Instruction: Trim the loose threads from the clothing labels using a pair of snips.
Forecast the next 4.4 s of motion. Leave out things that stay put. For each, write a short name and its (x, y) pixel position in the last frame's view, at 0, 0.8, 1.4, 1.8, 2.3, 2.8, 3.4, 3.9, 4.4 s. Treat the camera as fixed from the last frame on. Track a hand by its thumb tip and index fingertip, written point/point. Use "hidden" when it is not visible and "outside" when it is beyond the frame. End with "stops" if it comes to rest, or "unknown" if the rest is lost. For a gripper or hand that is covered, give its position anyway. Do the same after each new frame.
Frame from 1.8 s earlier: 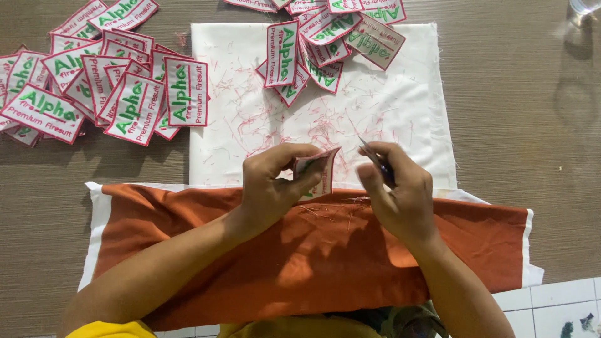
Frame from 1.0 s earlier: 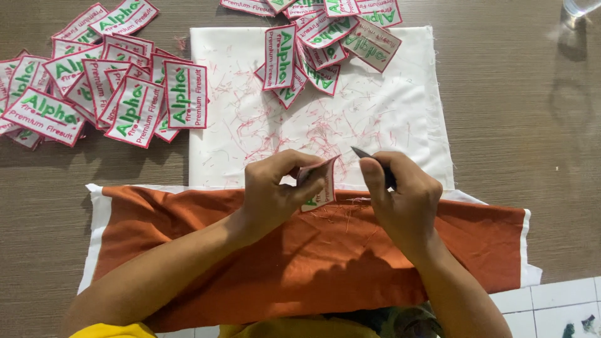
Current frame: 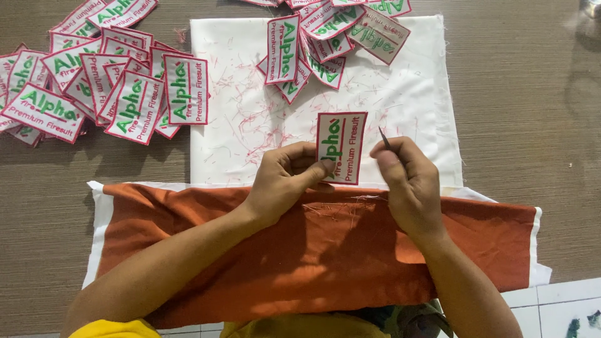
black thread snips: (390, 147) (367, 163) (369, 170) (371, 173) (389, 162) (370, 154) (370, 164) (370, 173) (402, 170)
red-bordered Alpha label: (340, 148) (336, 140) (343, 142) (345, 144) (364, 131) (355, 129) (359, 135) (360, 145) (363, 145)
left hand: (334, 167)/(336, 152) (329, 159)/(334, 139) (328, 159)/(322, 120) (329, 158)/(325, 121) (331, 157)/(339, 148) (326, 152)/(333, 145) (329, 156)/(340, 150) (328, 157)/(339, 151) (325, 156)/(334, 149)
right hand: (385, 148)/(373, 153) (349, 165)/(371, 154) (351, 170)/(367, 161) (356, 168)/(370, 164) (362, 152)/(361, 158) (368, 164)/(383, 140) (362, 164)/(372, 157) (360, 175)/(371, 162) (380, 167)/(389, 156)

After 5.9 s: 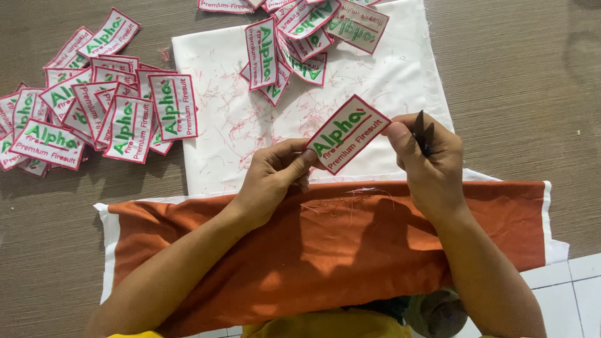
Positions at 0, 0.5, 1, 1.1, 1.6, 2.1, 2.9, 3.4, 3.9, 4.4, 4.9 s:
black thread snips: (423, 137) (422, 130) (410, 135) (405, 138) (399, 155) (397, 151) (401, 153) (360, 168) (361, 169) (381, 171) (374, 165)
red-bordered Alpha label: (348, 134) (334, 115) (183, 107) stops
red-bordered Alpha label: (262, 54) (262, 54) (262, 54) (262, 54) (276, 66) (326, 98) (349, 158) (350, 170) (348, 177) (333, 167) (333, 171)
left hand: (314, 152)/(322, 144) (296, 141)/(304, 129) (128, 70)/(93, 40) (169, 70)/(134, 35) (277, 62)/(272, 33) (302, 83)/(291, 61) (324, 156)/(326, 144) (325, 165)/(332, 159) (327, 165)/(334, 156) (332, 165)/(334, 154) (332, 165)/(327, 140)
right hand: (395, 126)/(385, 131) (392, 124)/(390, 128) (384, 131)/(385, 144) (381, 135)/(382, 144) (373, 150)/(370, 153) (371, 158)/(369, 147) (397, 160)/(398, 147) (350, 172)/(368, 165) (350, 170)/(367, 163) (354, 161)/(355, 164) (358, 166)/(372, 152)

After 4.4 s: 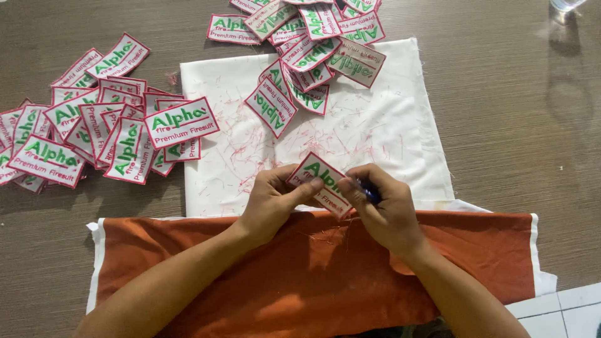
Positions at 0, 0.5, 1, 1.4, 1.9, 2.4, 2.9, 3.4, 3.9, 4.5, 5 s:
black thread snips: (368, 191) (361, 184) (359, 185) (356, 188) (389, 180) (371, 177) (412, 176) (368, 171) (363, 182) (353, 180) (374, 184)
red-bordered Alpha label: (323, 185) (322, 189) (323, 194) (320, 196) (317, 180) (322, 169) (300, 162) (297, 161) (298, 163) (298, 164) (315, 177)
left hand: (322, 183)/(324, 173) (322, 183)/(318, 159) (324, 188)/(321, 149) (322, 189)/(320, 150) (317, 174)/(310, 146) (332, 189)/(319, 164) (317, 175)/(307, 161) (314, 173)/(309, 164) (313, 172)/(311, 161) (317, 177)/(314, 168) (335, 189)/(330, 177)
right hand: (343, 180)/(344, 183) (346, 185)/(359, 172) (348, 187)/(360, 175) (346, 190)/(359, 178) (358, 188)/(365, 171) (347, 180)/(347, 179) (385, 179)/(364, 185) (356, 175)/(364, 154) (351, 183)/(354, 171) (343, 184)/(352, 169) (343, 188)/(352, 173)

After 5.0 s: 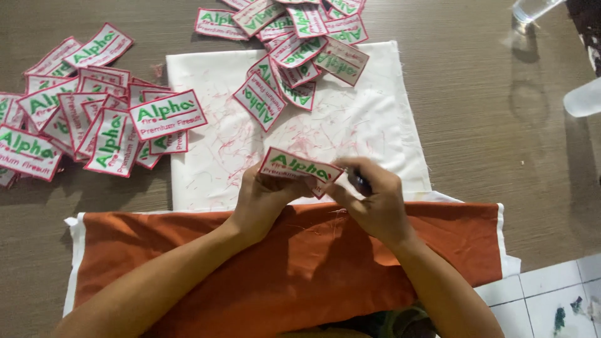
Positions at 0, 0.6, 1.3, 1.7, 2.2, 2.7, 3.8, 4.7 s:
black thread snips: (357, 179) (383, 172) (351, 177) (353, 172) (354, 178) (359, 170) (377, 166) (344, 169)
red-bordered Alpha label: (300, 172) (307, 184) (302, 185) (305, 184) (304, 185) (302, 181) (307, 179) (310, 184)
left hand: (320, 185)/(314, 173) (305, 174)/(307, 152) (312, 174)/(309, 159) (311, 173)/(308, 158) (313, 174)/(310, 161) (306, 164)/(303, 156) (304, 165)/(306, 155) (312, 168)/(315, 163)
right hand: (328, 184)/(336, 169) (363, 157)/(358, 167) (334, 172)/(338, 181) (344, 166)/(342, 178) (341, 167)/(339, 183) (349, 168)/(352, 171) (355, 163)/(372, 172) (331, 172)/(348, 161)

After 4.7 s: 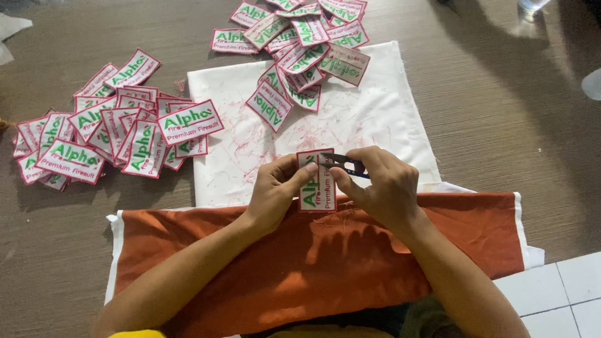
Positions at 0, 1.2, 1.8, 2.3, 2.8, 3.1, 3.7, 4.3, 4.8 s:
black thread snips: (347, 164) (353, 175) (349, 176) (358, 167) (381, 151) (378, 147) (341, 177) (346, 168) (340, 169)
red-bordered Alpha label: (316, 180) (326, 181) (321, 189) (325, 190) (330, 190) (314, 178) (301, 173) (303, 165) (305, 167)
left hand: (317, 165)/(320, 161) (315, 167)/(321, 163) (312, 170)/(318, 167) (317, 176)/(320, 172) (322, 175)/(323, 172) (306, 165)/(306, 158) (295, 158)/(296, 149) (309, 169)/(307, 153) (309, 174)/(305, 158)
right hand: (334, 167)/(351, 157) (334, 169)/(347, 168) (331, 172)/(346, 171) (331, 174)/(340, 169) (356, 148)/(347, 156) (382, 136)/(368, 154) (325, 179)/(338, 168) (327, 175)/(339, 158) (326, 173)/(341, 157)

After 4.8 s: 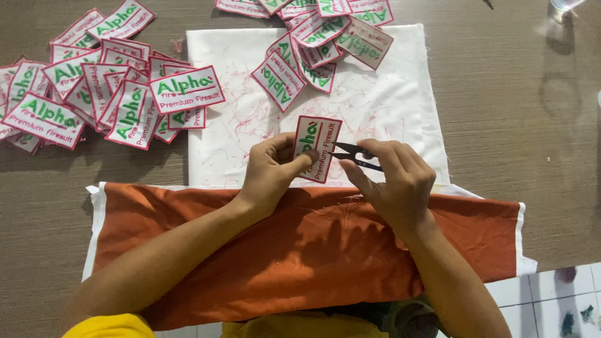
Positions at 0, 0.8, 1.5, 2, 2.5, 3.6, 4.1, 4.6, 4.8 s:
black thread snips: (357, 156) (358, 162) (365, 159) (401, 146) (365, 153) (370, 160) (409, 143) (359, 160) (369, 162)
red-bordered Alpha label: (316, 149) (320, 152) (316, 144) (313, 149) (305, 150) (309, 157) (310, 160) (311, 158) (319, 168)
left hand: (319, 157)/(316, 139) (325, 161)/(325, 139) (314, 155)/(316, 140) (317, 151)/(307, 139) (314, 151)/(307, 141) (322, 165)/(316, 121) (323, 166)/(321, 150) (327, 153)/(324, 146) (328, 168)/(327, 161)
right hand: (342, 159)/(359, 142) (343, 160)/(355, 154) (354, 160)/(363, 154) (378, 133)/(369, 147) (350, 152)/(369, 145) (353, 154)/(366, 154) (393, 125)/(382, 133) (344, 164)/(361, 155) (353, 166)/(358, 160)

